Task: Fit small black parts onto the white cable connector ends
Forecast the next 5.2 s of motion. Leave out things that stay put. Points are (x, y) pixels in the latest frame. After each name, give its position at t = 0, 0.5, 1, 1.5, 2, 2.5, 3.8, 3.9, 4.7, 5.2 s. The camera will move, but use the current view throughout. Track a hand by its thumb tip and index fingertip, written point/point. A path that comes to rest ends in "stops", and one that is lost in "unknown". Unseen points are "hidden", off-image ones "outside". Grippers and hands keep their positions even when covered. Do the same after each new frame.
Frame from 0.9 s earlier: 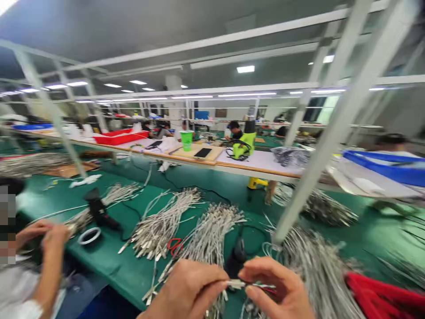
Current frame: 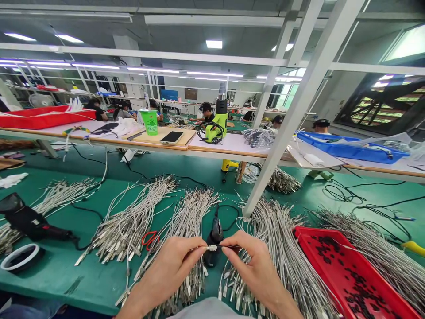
white cable with connector ends: (211, 248) (215, 240) (216, 232) (217, 225) stops
small black sleeve: (218, 247) (222, 239) (223, 231) (223, 225) stops
left hand: (206, 247)/(209, 260) (212, 237)/(216, 248) (214, 229)/(211, 243) (216, 220)/(210, 233) (215, 222)/(211, 232) stops
right hand: (226, 248)/(220, 249) (230, 239)/(224, 241) (233, 231)/(229, 235) (231, 223)/(230, 229) (230, 225)/(228, 229) stops

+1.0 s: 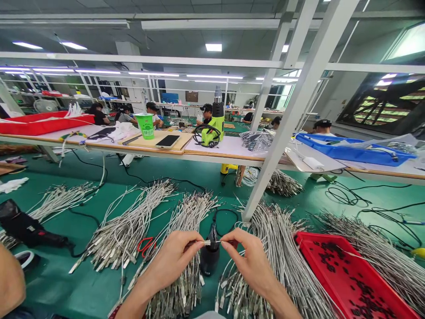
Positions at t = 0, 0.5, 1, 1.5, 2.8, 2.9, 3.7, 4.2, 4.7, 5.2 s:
white cable with connector ends: (207, 243) (210, 234) stops
left hand: (205, 240)/(202, 255) (209, 229)/(203, 243) (208, 230)/(205, 241) (210, 231)/(206, 241) (208, 232)/(203, 241) stops
right hand: (225, 242)/(221, 246) (224, 232)/(224, 238) (224, 233)/(222, 238) (224, 234)/(222, 239) (225, 236)/(224, 242) stops

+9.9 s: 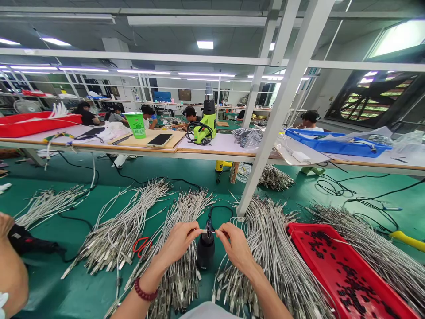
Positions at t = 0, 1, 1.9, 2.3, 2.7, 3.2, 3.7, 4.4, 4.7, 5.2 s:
white cable with connector ends: (204, 231) (204, 231) (204, 231) (205, 230) (204, 230) (204, 230) (203, 230) (200, 241) (183, 270) (83, 247)
small black sleeve: (210, 231) (210, 231) (210, 231) (211, 230) (210, 230) (210, 230) (209, 230) (207, 241) (203, 256) (143, 216)
left hand: (203, 229)/(195, 240) (201, 229)/(200, 237) (201, 229)/(195, 240) (202, 228)/(195, 239) (202, 229)/(198, 237) (201, 227)/(199, 235) (201, 228)/(201, 234) (197, 238)/(195, 252) (173, 284)/(172, 291) (78, 256)/(83, 259)
right hand: (218, 229)/(220, 240) (218, 231)/(218, 236) (219, 229)/(219, 240) (219, 229)/(220, 239) (218, 229)/(219, 238) (218, 230)/(218, 236) (218, 230)/(219, 236) (220, 236)/(220, 249) (213, 251)/(213, 265) (223, 256)/(226, 250)

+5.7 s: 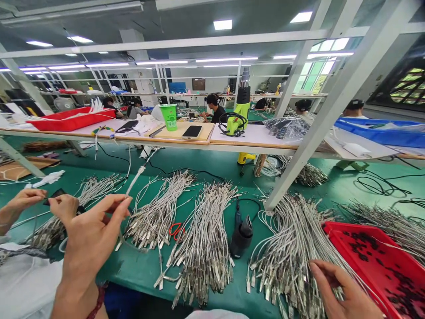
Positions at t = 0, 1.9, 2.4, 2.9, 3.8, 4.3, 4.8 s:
white cable with connector ends: hidden hidden (309, 291) (333, 292) (357, 301) (358, 289) (357, 285)
left hand: (130, 203)/(129, 200) (263, 298)/(260, 289) (297, 317)/(296, 314) unknown
right hand: (313, 267)/(314, 265) (323, 256)/(321, 259) (330, 267)/(319, 271) (345, 269)/(329, 265) (365, 279)/(354, 284) (365, 274)/(358, 281) (362, 269)/(352, 281)

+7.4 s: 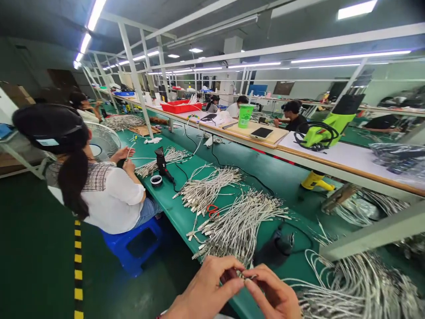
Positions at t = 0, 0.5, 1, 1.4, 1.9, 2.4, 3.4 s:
white cable with connector ends: (240, 277) (241, 264) (248, 262) (249, 259) stops
small black sleeve: (248, 278) (251, 262) (255, 260) (254, 256) (251, 255) (251, 256) (253, 253)
left hand: (241, 282)/(245, 278) (235, 267)/(238, 273) (245, 259)/(249, 267) (247, 255)/(250, 268) (247, 256)/(250, 271) (247, 257)/(250, 272) (251, 257)/(249, 259)
right hand: (245, 278)/(241, 275) (254, 263)/(251, 260) (259, 260)/(258, 257) (258, 255)/(257, 252) stops

